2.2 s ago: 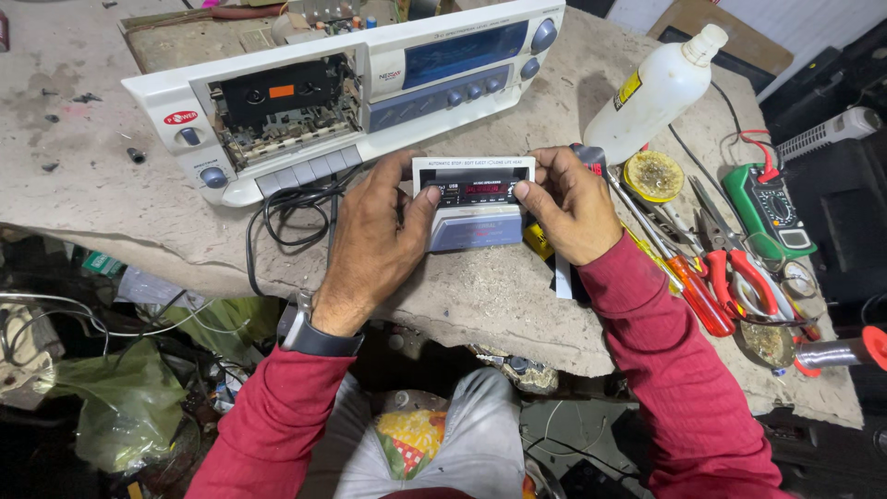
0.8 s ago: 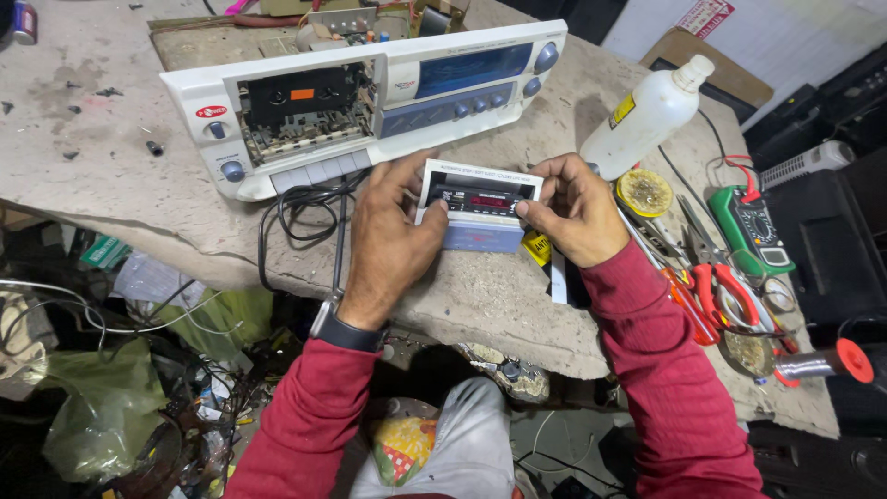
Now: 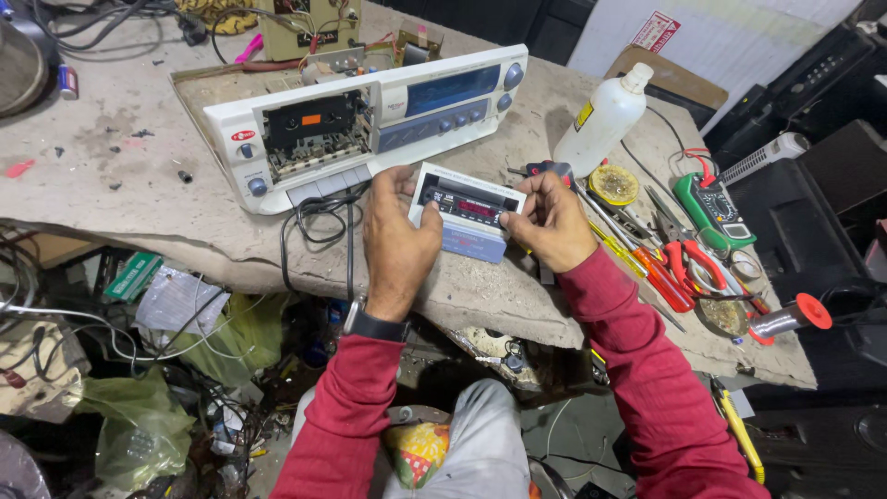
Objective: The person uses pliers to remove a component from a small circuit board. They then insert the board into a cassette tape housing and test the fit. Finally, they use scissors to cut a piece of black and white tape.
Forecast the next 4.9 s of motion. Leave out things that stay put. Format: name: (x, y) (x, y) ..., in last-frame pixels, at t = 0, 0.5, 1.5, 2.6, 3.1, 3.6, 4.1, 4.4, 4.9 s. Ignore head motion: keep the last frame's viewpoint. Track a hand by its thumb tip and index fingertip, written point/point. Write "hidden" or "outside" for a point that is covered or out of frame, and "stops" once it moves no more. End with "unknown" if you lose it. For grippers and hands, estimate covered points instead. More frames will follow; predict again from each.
narrow white strip: hidden hidden (523, 197) hidden (526, 158) (470, 174) (458, 179) (460, 189) (459, 188)
left hand: (432, 201)/(406, 166) (469, 219)/(431, 202) (496, 233)/(430, 201) stops
right hand: (504, 218)/(517, 194) (509, 220)/(521, 197) (541, 259)/(560, 254) (530, 215)/(532, 201) (538, 163)/(543, 158) (490, 178)/(485, 166) (487, 184)/(481, 171) (487, 191)/(486, 181) (491, 193)/(501, 180)

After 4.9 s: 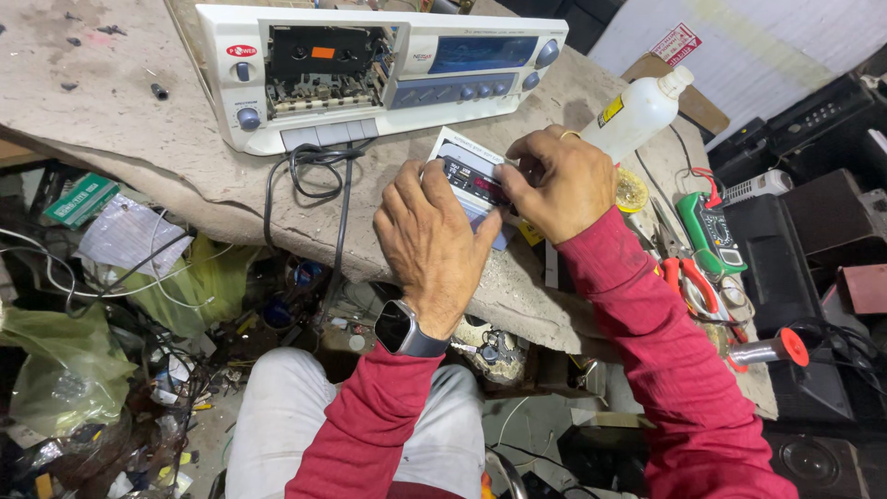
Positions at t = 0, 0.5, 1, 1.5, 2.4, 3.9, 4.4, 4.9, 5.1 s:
white and blue cassette door cover: (470, 189) (483, 197) (476, 206) (474, 208) (400, 149) (324, 67) stops
black MP3 player circuit module: (475, 183) (479, 191) (475, 198) (475, 199) (400, 141) (322, 57) stops
narrow white strip: (474, 159) (494, 173) (493, 183) (493, 184) (410, 130) (323, 32) stops
left hand: (497, 217)/(436, 162) (505, 215)/(437, 166) (433, 186)/(417, 132) (447, 184)/(436, 158) (345, 156)/(327, 127) (276, 60)/(228, 72) (271, 56)/(227, 55) (270, 57)/(234, 50) (271, 64)/(229, 32)
right hand: (505, 173)/(518, 160) (515, 208)/(527, 176) (511, 216)/(525, 186) (508, 216)/(525, 186) (447, 149)/(462, 133) (377, 63)/(395, 51) (376, 62)/(394, 54) stops

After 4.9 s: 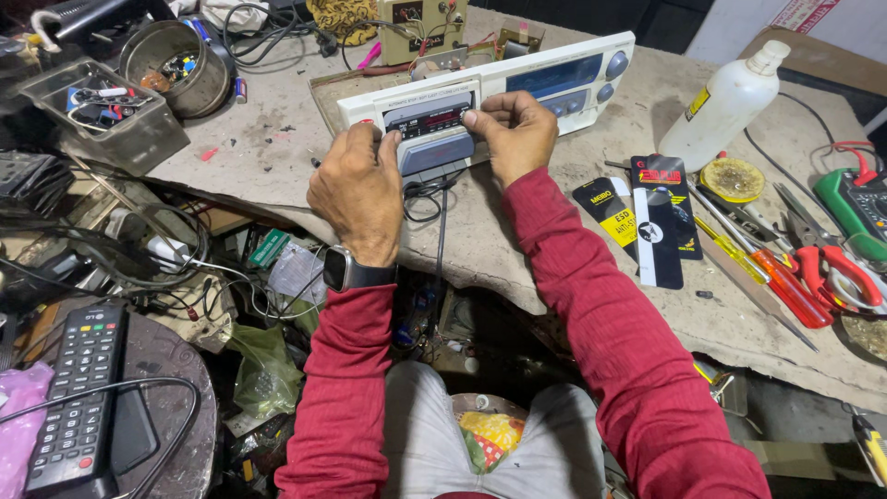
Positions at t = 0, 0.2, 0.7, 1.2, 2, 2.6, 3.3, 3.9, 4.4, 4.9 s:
left hand: (396, 137)/(374, 140) (396, 142)/(370, 129) (398, 142)/(384, 89) (400, 145)/(401, 97) (393, 142)/(400, 95) (408, 143)/(407, 118) (412, 164)/(406, 119) (411, 162)/(403, 122) (410, 162)/(405, 114) (402, 166)/(392, 117)
right hand: (469, 115)/(484, 106) (469, 118)/(483, 111) (466, 121)/(489, 141) (469, 118)/(496, 139) (464, 116)/(486, 144) (468, 118)/(479, 138) (466, 145)/(490, 144) (463, 145)/(492, 145) (463, 140)/(474, 112) (458, 146)/(461, 102)

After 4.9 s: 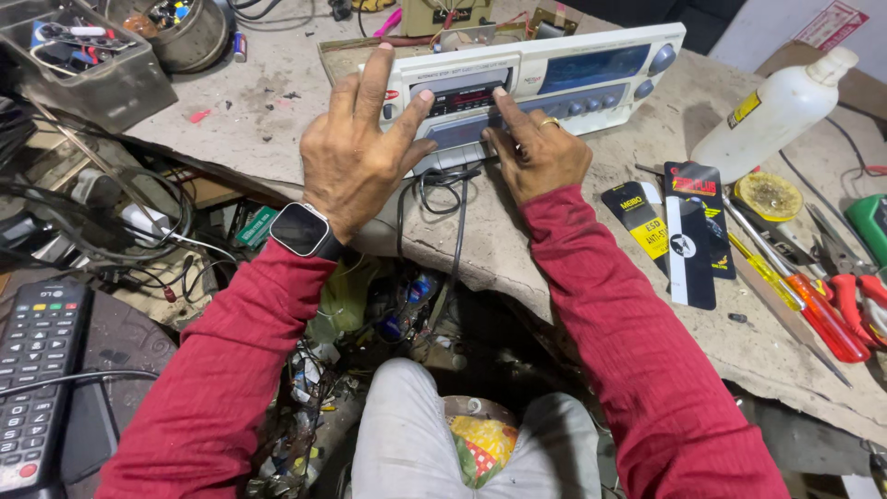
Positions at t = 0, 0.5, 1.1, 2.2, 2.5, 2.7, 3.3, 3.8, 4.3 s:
white and blue cassette door cover: (460, 108) (461, 103) (465, 107) (464, 112) (467, 113) (473, 131) (501, 120) (528, 152) (574, 216)
black MP3 player circuit module: (462, 100) (461, 96) (462, 98) (468, 99) (481, 97) (485, 127) (512, 157) (639, 178) (659, 212)
narrow white strip: (460, 83) (458, 79) (462, 78) (469, 81) (480, 81) (508, 100) (584, 153) (639, 191) (653, 226)
left hand: (426, 148)/(425, 92) (425, 145)/(425, 102) (430, 139)/(424, 105) (431, 160)/(412, 62) (427, 147)/(416, 69) (433, 163)/(435, 102) (458, 162)/(463, 130) (517, 146)/(506, 113) (570, 205)/(546, 182)
right hand: (486, 134)/(498, 86) (485, 133)/(497, 85) (480, 108)/(516, 68) (484, 138)/(534, 114) (505, 132)/(519, 127) (526, 117)/(511, 121) (543, 110)/(520, 120) (647, 142)/(645, 167) (671, 221)/(665, 211)

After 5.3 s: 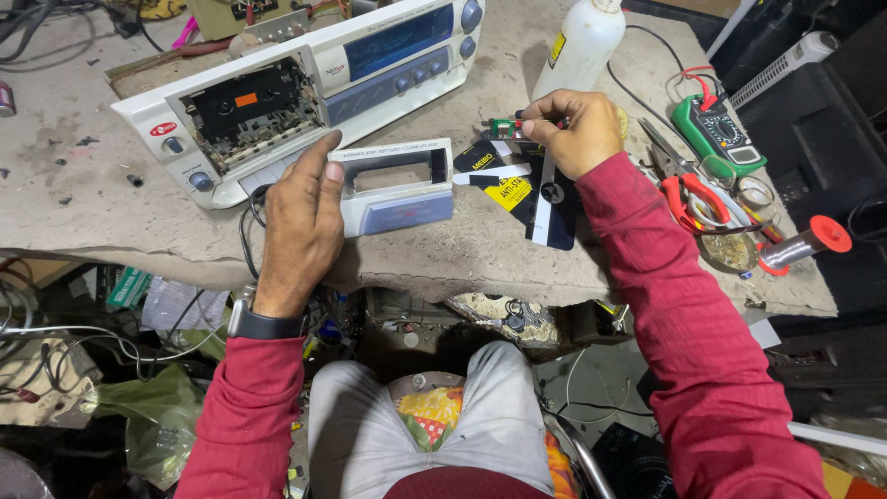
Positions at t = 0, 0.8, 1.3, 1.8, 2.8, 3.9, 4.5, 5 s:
white and blue cassette door cover: (392, 187) (394, 184) (378, 188) (357, 194) (390, 174) stops
left hand: (334, 163)/(336, 130) (332, 176)/(327, 131) (331, 180)/(329, 137) (331, 183)/(331, 138) (347, 199)/(321, 140) (348, 206)/(327, 151) stops
right hand: (531, 129)/(531, 120) (481, 183)/(477, 166) (405, 161)/(397, 142) (367, 175)/(356, 161) (363, 199)/(338, 161) (356, 183)/(361, 171) (351, 191)/(356, 175) (372, 201)/(359, 176)

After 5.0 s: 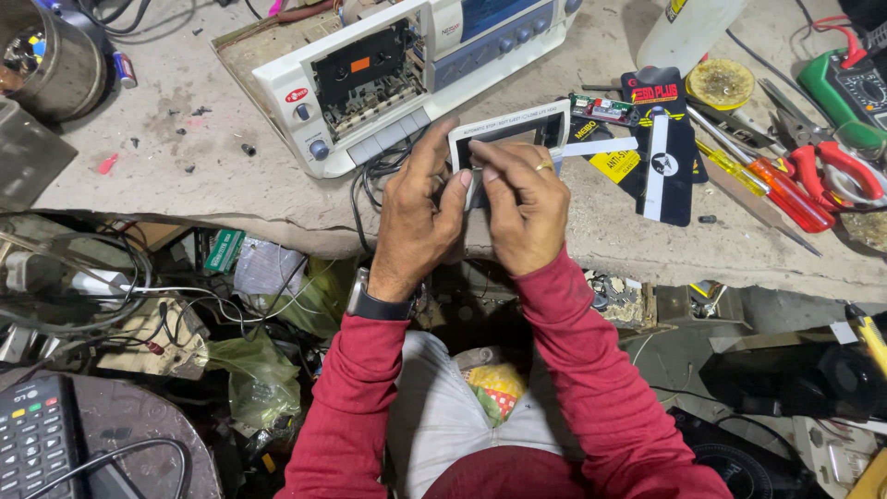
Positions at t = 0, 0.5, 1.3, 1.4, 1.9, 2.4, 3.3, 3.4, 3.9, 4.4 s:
white and blue cassette door cover: (513, 147) (515, 151) (519, 147) (520, 148) (520, 148) (523, 151) (531, 151) (528, 149) stops
black card with white stripe: (669, 168) (669, 168) (669, 168) (669, 168) (669, 168) (669, 168) (714, 142) (727, 138) (774, 80) (543, 87)
black card with red ESD Plus lettering: (657, 107) (657, 107) (657, 107) (657, 107) (657, 107) (657, 107) (710, 99) (698, 124) stops
left hand: (462, 175)/(449, 118) (461, 167)/(456, 118) (464, 167)/(456, 114) (464, 168)/(459, 114) (466, 163)/(437, 99) (468, 165)/(452, 97) (487, 167)/(463, 98) (484, 167)/(460, 96) (494, 155)/(463, 96) (477, 147)/(453, 83)
right hand: (489, 172)/(479, 145) (491, 172)/(496, 160) (488, 169)/(486, 159) (494, 171)/(490, 159) (557, 186)/(560, 166) (781, 142)/(785, 123) (712, 141)/(741, 91) (730, 134)/(734, 105) (793, 41)/(782, 36) (558, 82)/(532, 46)

